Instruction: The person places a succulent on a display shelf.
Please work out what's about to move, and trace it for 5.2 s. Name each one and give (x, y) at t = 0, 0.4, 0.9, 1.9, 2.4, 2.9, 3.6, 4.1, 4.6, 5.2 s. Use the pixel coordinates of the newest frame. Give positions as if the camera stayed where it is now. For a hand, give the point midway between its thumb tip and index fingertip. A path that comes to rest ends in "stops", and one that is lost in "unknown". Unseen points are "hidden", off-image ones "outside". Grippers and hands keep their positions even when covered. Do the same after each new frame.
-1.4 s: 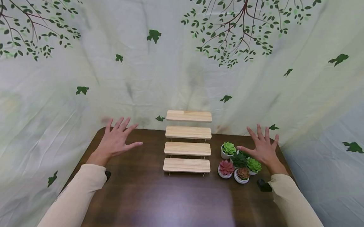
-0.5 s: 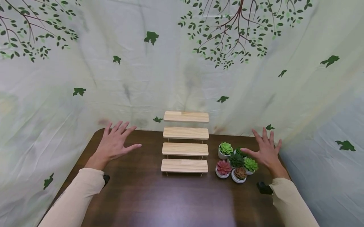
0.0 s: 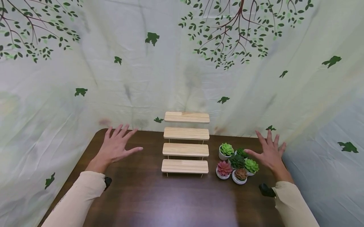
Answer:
left hand: (134, 138) (135, 140) (138, 141) (145, 153) (150, 158) (154, 164) (158, 167) stops
right hand: (246, 139) (248, 141) (249, 146) (248, 162) (248, 169) (242, 176) (237, 177) (236, 176) stops

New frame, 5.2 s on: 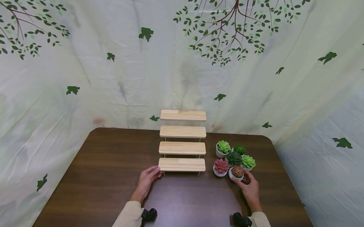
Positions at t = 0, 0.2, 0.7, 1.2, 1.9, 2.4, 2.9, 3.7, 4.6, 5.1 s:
brown succulent in white ribbed pot: (237, 173) (237, 173) (238, 170) (231, 165) (209, 157) (193, 156) (178, 159) (167, 163) stops
right hand: (232, 172) (232, 172) (233, 169) (226, 164) (204, 157) (188, 156) (174, 159) (163, 162) (164, 162) (183, 163)

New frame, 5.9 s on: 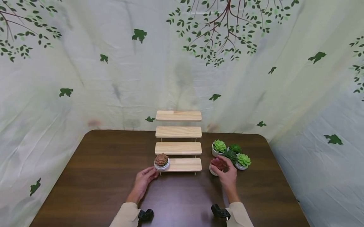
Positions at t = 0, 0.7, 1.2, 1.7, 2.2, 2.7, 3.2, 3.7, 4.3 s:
pink succulent in white pot: (217, 166) (217, 166) (217, 166) (217, 167) (216, 167) (214, 165) (200, 163) (187, 161) (179, 164)
right hand: (209, 161) (216, 168) (213, 168) (211, 168) (211, 168) (209, 166) (195, 163) (182, 163) (173, 165)

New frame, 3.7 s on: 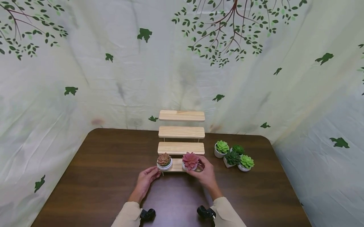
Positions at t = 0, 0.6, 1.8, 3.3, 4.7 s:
pink succulent in white pot: (190, 161) (181, 164) stops
right hand: (185, 163) (176, 165) (177, 165) (236, 175) (239, 163)

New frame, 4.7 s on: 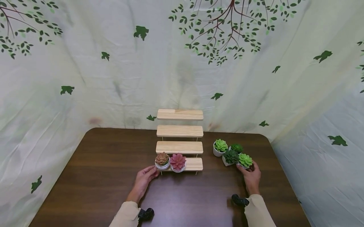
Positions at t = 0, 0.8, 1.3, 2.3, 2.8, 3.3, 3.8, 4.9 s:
light green succulent in round white pot: (245, 161) (245, 166) (242, 172) (222, 169) (211, 163) (203, 161) (197, 161) (194, 162)
right hand: (237, 161) (237, 165) (234, 172) (216, 170) (206, 164) (198, 161) (192, 161) (189, 163)

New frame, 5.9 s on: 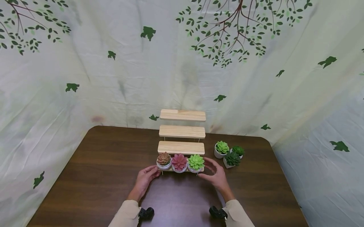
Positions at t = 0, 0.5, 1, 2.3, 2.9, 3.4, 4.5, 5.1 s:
dark green succulent in square pot: (231, 160) (231, 160) (231, 160) (232, 161) (232, 161) (232, 162) (227, 154) (215, 146)
right hand: (197, 166) (215, 166) (234, 166) (225, 161) (226, 163) (226, 163) (223, 156) (211, 148)

